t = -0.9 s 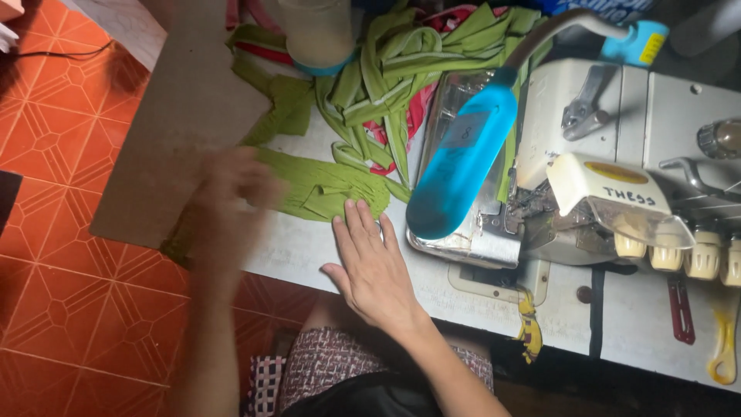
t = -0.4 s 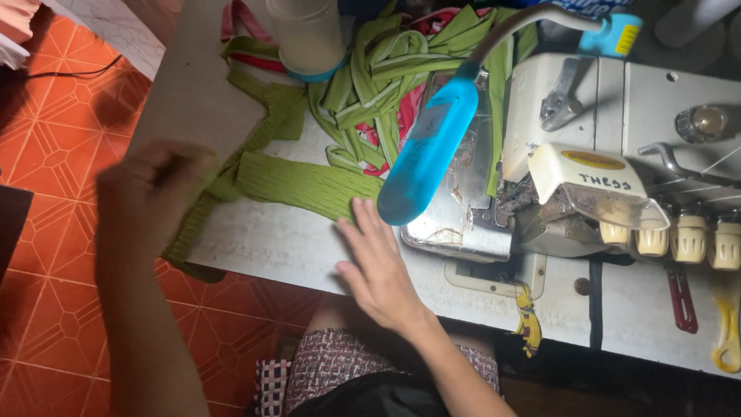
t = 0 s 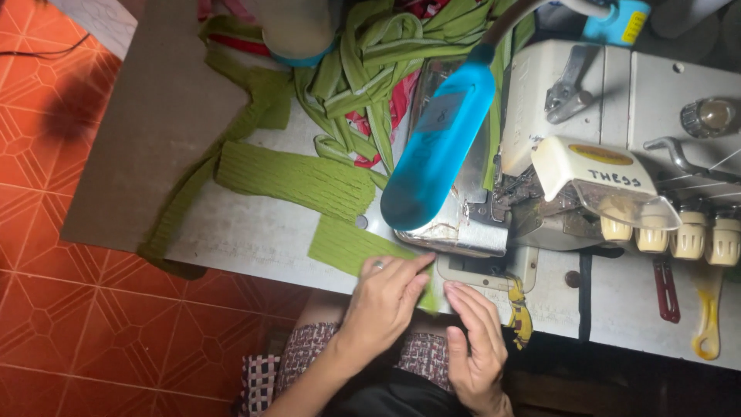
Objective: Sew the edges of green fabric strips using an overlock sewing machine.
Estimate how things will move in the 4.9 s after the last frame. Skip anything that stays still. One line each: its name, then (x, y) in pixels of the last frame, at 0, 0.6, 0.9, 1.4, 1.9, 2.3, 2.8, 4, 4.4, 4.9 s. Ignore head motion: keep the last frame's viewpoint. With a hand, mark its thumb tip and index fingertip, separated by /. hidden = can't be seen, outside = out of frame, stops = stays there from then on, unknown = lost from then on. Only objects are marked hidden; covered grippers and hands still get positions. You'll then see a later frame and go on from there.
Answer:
green ribbed fabric strip: (365, 254) (389, 285) (384, 286) (381, 285) (382, 277) (381, 274) (381, 277) (488, 277) (486, 250) (478, 255)
left hand: (426, 278)/(433, 258) (336, 296)/(336, 285) (335, 285)/(335, 280) (320, 279)/(321, 272) (327, 266)/(315, 267) (327, 261)/(319, 259) (343, 254)/(337, 251) (490, 259)/(498, 212) (467, 334)/(467, 322) (455, 326)/(455, 326)
right hand: (451, 327)/(448, 296) (434, 313)/(436, 305) (435, 304)/(437, 298) (443, 314)/(443, 308) (447, 284)/(451, 291) (408, 288)/(434, 269) (418, 304)/(421, 305) (449, 338)/(451, 342) (455, 336)/(450, 318) (459, 345)/(449, 312)

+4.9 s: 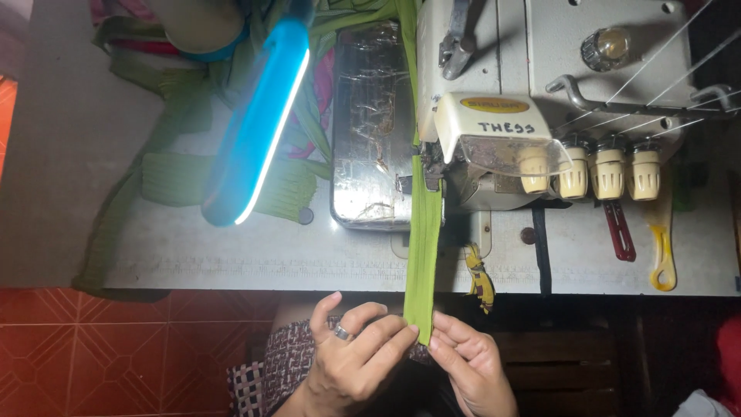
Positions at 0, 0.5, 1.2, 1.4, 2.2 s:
green ribbed fabric strip: (423, 255) (423, 251) (396, 227) (386, 197) (351, 91)
left hand: (411, 331)/(413, 330) (419, 351)/(411, 337) (400, 273)/(389, 231) (396, 237)/(383, 192) (254, 100)/(259, 92)
right hand: (427, 342)/(414, 309) (419, 344)/(416, 350) (412, 279)/(400, 288) (417, 246)/(407, 282) (411, 315)/(415, 355)

